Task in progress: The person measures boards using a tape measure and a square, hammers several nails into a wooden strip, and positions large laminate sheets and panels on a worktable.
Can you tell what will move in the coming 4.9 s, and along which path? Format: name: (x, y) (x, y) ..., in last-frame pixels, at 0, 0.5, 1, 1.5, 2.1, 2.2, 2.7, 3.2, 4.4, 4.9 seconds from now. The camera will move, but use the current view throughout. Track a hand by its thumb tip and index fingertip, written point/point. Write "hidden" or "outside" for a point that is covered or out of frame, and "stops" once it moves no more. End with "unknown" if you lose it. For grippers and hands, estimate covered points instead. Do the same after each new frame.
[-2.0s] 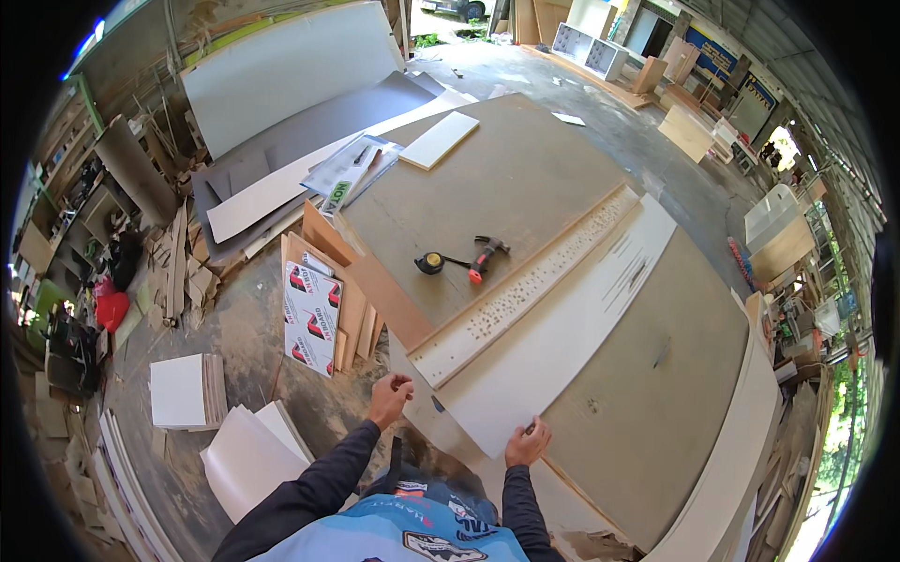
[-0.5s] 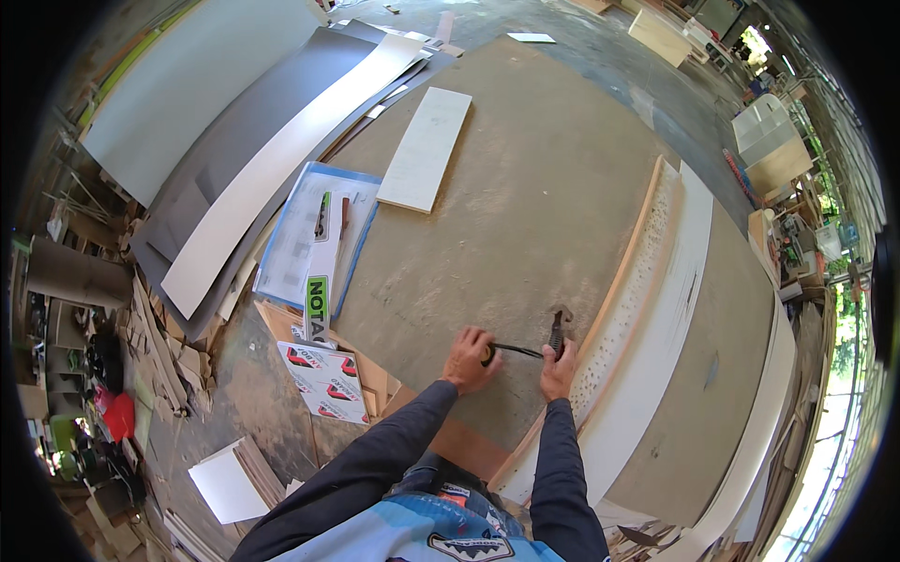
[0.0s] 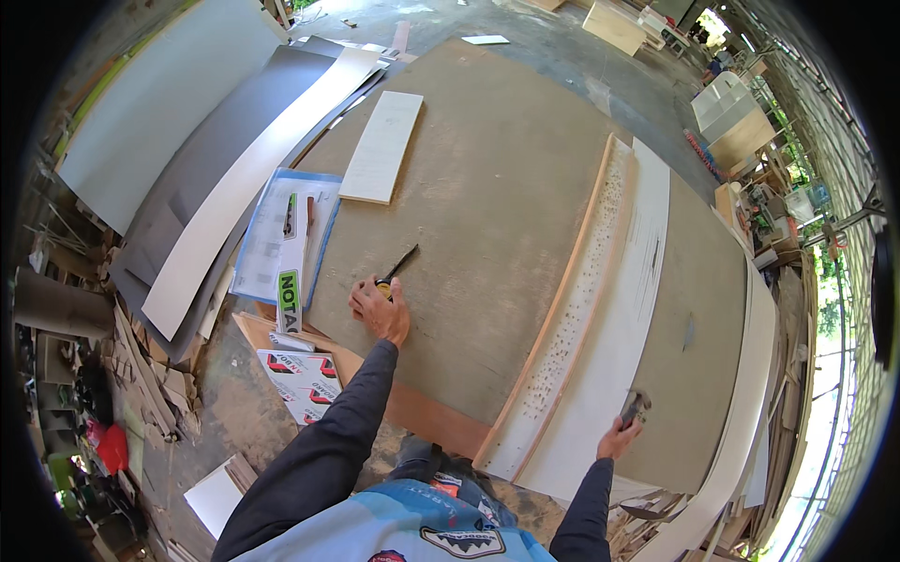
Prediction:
claw hammer with red and black handle: (631, 412) (649, 443) (651, 451) (651, 451) (651, 451) (651, 451) (651, 451) (651, 451) (632, 448) (539, 422)
long speckled wooden strip with crosspiece: (578, 301) (578, 301) (572, 293) (573, 287) (566, 288) (570, 291) (574, 284) (558, 305) (537, 280) (537, 282)
long white laminate sheet with dark streaks: (623, 323) (623, 323) (620, 332) (648, 335) (674, 320) (686, 341) stops
left hand: (394, 286)/(374, 280) (507, 428)/(491, 392) (527, 440)/(509, 400) (532, 438)/(510, 398) (527, 448)/(512, 399) (528, 449)/(513, 399) (523, 448)/(515, 399) (468, 367)/(455, 346) (510, 360)/(500, 357) (508, 361)/(501, 360)
right hand: (618, 416)/(632, 417) (637, 447)/(650, 446) (577, 440)/(596, 436) (615, 419)/(605, 425) (640, 390)/(643, 391) (611, 413)/(609, 417) (557, 456)/(559, 456) (550, 474)/(551, 474) (624, 445)/(607, 447) (530, 415)/(517, 418)

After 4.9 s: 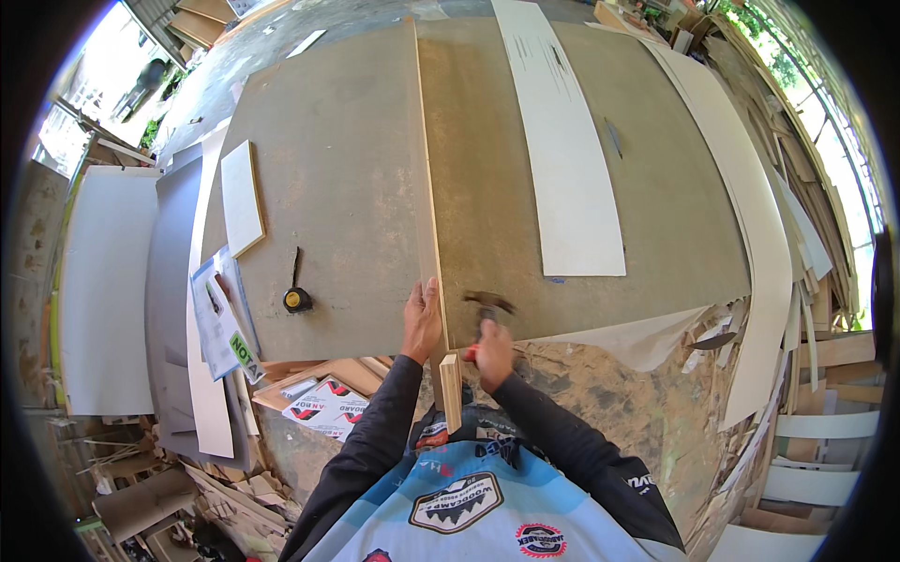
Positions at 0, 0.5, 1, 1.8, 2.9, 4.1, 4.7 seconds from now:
claw hammer with red and black handle: (484, 318) (468, 305) (466, 287) (482, 310) (438, 234) (465, 194) (453, 181)
long speckled wooden strip with crosspiece: (429, 197) (433, 192) (424, 196) (427, 196) (423, 196) (423, 235) (412, 230)
left hand: (427, 281)/(432, 284) (434, 281)/(423, 282) (424, 282)/(416, 283) (436, 284)/(419, 278) (411, 391)/(400, 361) (399, 487)/(389, 452) (384, 485)/(378, 456)
right hand: (487, 315)/(479, 327) (476, 311)/(473, 320) (473, 292)/(467, 305) (474, 309)/(469, 318) (433, 240)/(428, 251) (461, 188)/(452, 201) (440, 177)/(435, 189)

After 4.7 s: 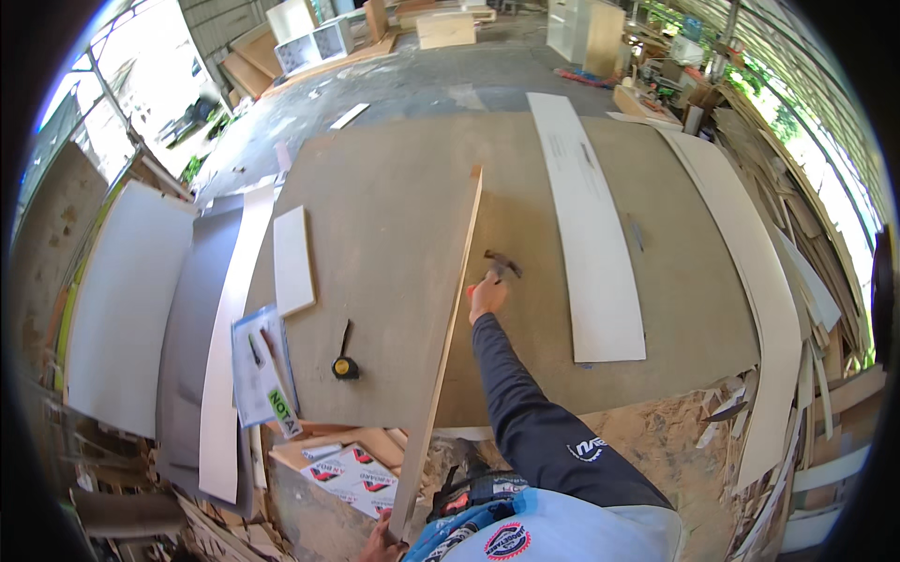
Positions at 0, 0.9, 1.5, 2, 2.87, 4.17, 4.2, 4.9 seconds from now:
claw hammer with red and black handle: (495, 274) (689, 347) (701, 347) stops
black and yellow tape measure: (345, 368) (345, 368) (345, 368) (345, 368) (345, 368) (647, 322) (649, 322) (587, 305)
long speckled wooden strip with crosspiece: (453, 316) (495, 276) (501, 282) (451, 279) (425, 277) (417, 261) (410, 264) (432, 261)
left hand: (406, 547)/(402, 520) (528, 396)/(504, 365) (530, 387)/(497, 367) (483, 377)/(454, 356) (456, 380)/(430, 357) (451, 350)/(396, 343) (446, 356)/(391, 348) (461, 364)/(407, 358)
right hand: (481, 269)/(476, 280) (685, 347)/(678, 354) (647, 356)/(657, 342) (624, 349)/(643, 336) (604, 344)/(639, 319) (645, 321)/(646, 308) (647, 320)/(648, 307) (597, 295)/(598, 283)

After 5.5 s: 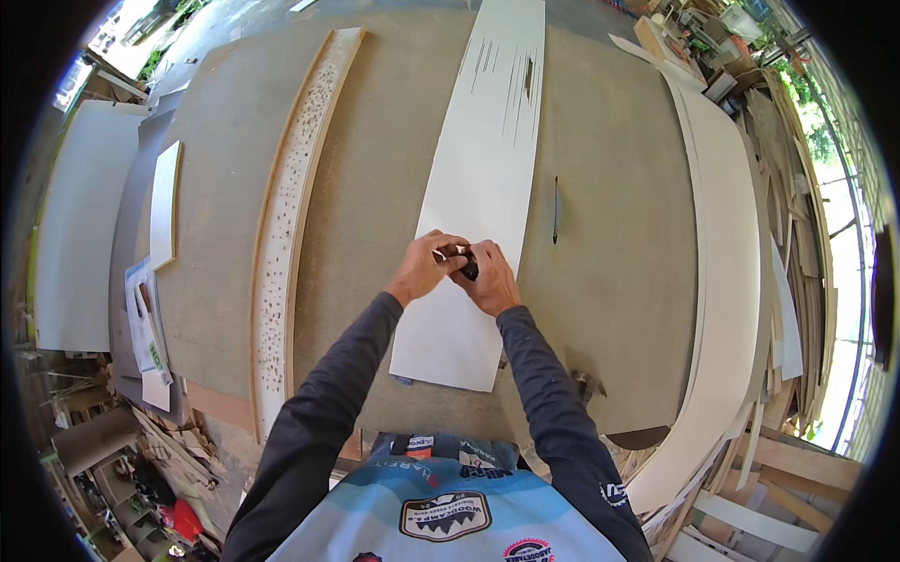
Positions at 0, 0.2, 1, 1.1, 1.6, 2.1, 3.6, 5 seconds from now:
black and yellow tape measure: (465, 263) (526, 260) (607, 238) stops
left hand: (458, 259)/(465, 246) (410, 233)/(414, 230) (308, 193)/(313, 191) (305, 196)/(312, 187) (289, 313)/(240, 285) (286, 341)/(238, 323) stops
right hand: (458, 270)/(472, 252) (516, 258)/(531, 247) (597, 240)/(596, 235) stops

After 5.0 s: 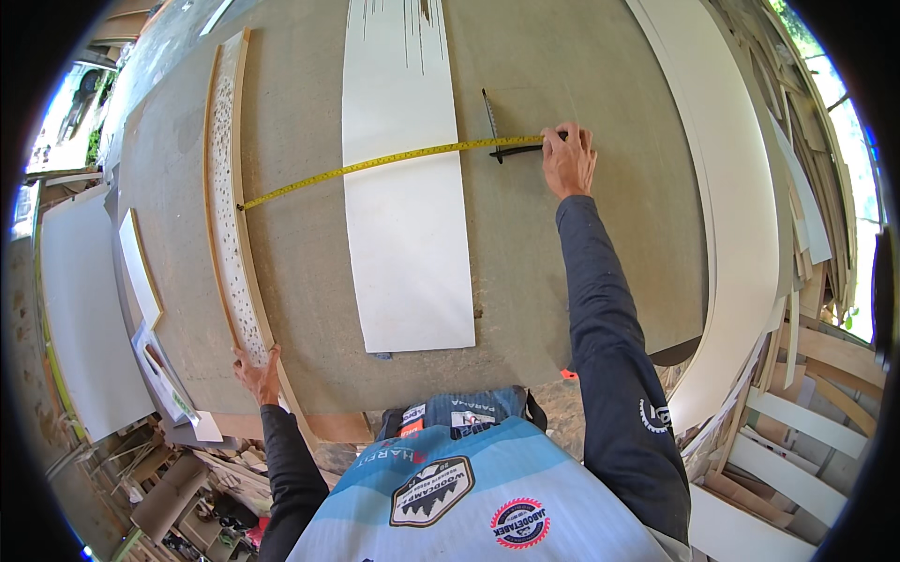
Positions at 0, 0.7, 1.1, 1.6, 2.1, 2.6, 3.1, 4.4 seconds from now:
claw hammer with red and black handle: (570, 371) (570, 371) (570, 371) (570, 371) (570, 371) (570, 371) (603, 320) (267, 397)
black and yellow tape measure: (561, 136) (562, 137) (560, 138) (460, 246) (237, 368) (231, 383) stops
left hand: (277, 349)/(231, 348) (278, 349)/(232, 348) (281, 344)/(234, 342) (288, 337)/(239, 341) (294, 326)/(249, 329) (292, 332)/(247, 336) (266, 310)/(253, 306) (263, 278)/(237, 261)
right hand: (549, 144)/(546, 136) (550, 144)/(547, 137) (548, 144)/(546, 137) (454, 247)/(455, 229) (245, 382)/(238, 380) (443, 298)/(456, 282) (594, 319)/(602, 318) (299, 395)/(305, 386)

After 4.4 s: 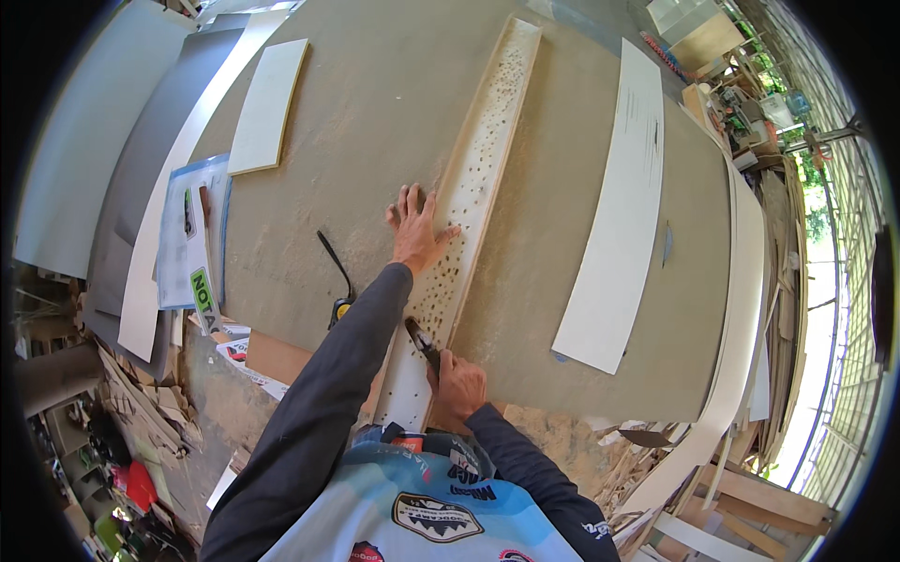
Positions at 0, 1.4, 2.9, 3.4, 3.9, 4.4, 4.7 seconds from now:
claw hammer with red and black handle: (427, 351) (520, 205) (530, 66) (433, 110) (348, 178) stops
left hand: (456, 229)/(433, 193) (467, 252)/(430, 195) (468, 251)/(430, 199) (459, 253)/(427, 203) (457, 247)/(426, 195) (547, 323)/(537, 293) (523, 311)/(512, 302)
right hand: (429, 366)/(444, 358) (498, 217)/(513, 222) (522, 78)/(536, 84) (426, 123)/(442, 119) (462, 231)/(470, 221) (588, 342)/(616, 336) (571, 342)/(588, 331)

